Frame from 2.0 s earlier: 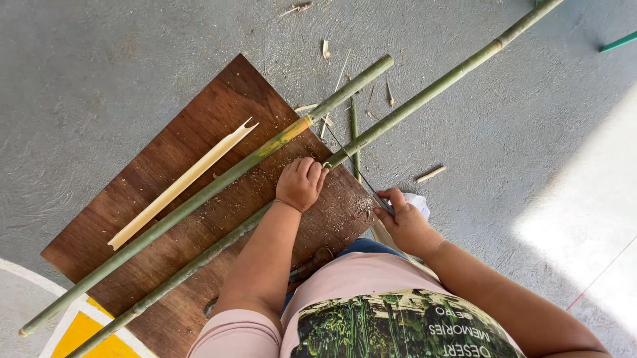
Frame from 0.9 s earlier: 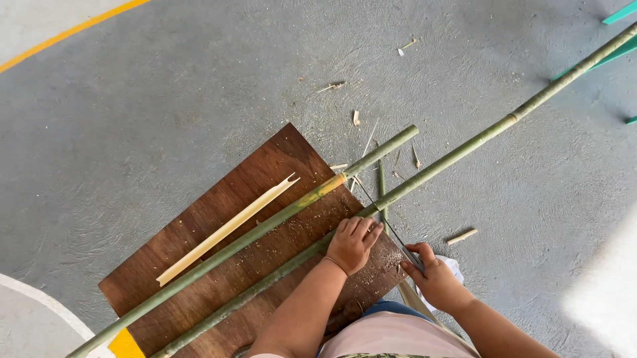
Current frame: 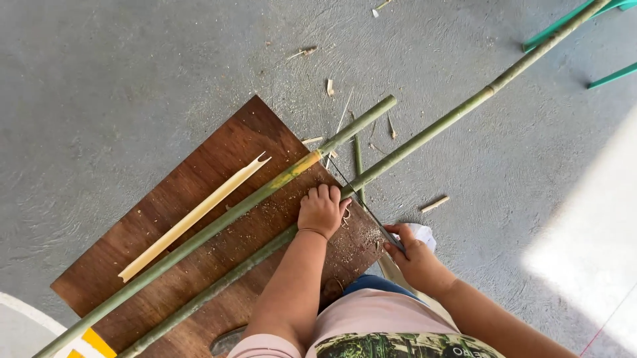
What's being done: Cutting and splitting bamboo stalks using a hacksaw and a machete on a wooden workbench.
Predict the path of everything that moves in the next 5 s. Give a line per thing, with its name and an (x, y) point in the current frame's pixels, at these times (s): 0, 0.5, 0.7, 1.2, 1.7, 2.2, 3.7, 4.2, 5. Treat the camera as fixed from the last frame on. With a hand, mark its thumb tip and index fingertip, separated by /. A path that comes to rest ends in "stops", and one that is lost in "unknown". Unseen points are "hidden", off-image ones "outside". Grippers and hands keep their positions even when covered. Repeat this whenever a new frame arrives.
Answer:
hacksaw with grey handle: (369, 212) (363, 202) (362, 201) (361, 200) (362, 203) (362, 200) (371, 210) (381, 227) (382, 227)
right hand: (387, 246)/(387, 231) (381, 233)/(384, 221) (379, 232)/(381, 219) (379, 232)/(382, 219) (380, 234)/(383, 221) (384, 234)/(386, 222) (393, 249)/(398, 235) (401, 265)/(406, 248) (406, 274)/(409, 256)

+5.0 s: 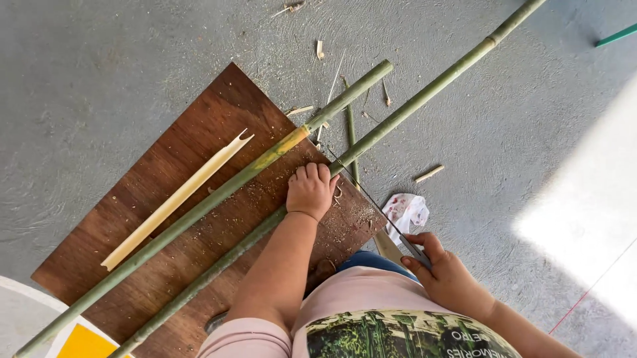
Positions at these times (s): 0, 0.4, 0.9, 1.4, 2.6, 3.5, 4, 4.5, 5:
hacksaw with grey handle: (380, 211) (357, 182) (359, 186) (364, 188) (359, 184) (367, 195) (357, 185) (351, 175) (355, 179)
right hand: (405, 259)/(409, 241) (375, 220)/(379, 206) (377, 219)/(384, 204) (385, 229)/(392, 213) (373, 220)/(380, 203) (386, 237)/(393, 218) (369, 221)/(378, 202) (360, 209)/(370, 191) (367, 216)/(374, 198)

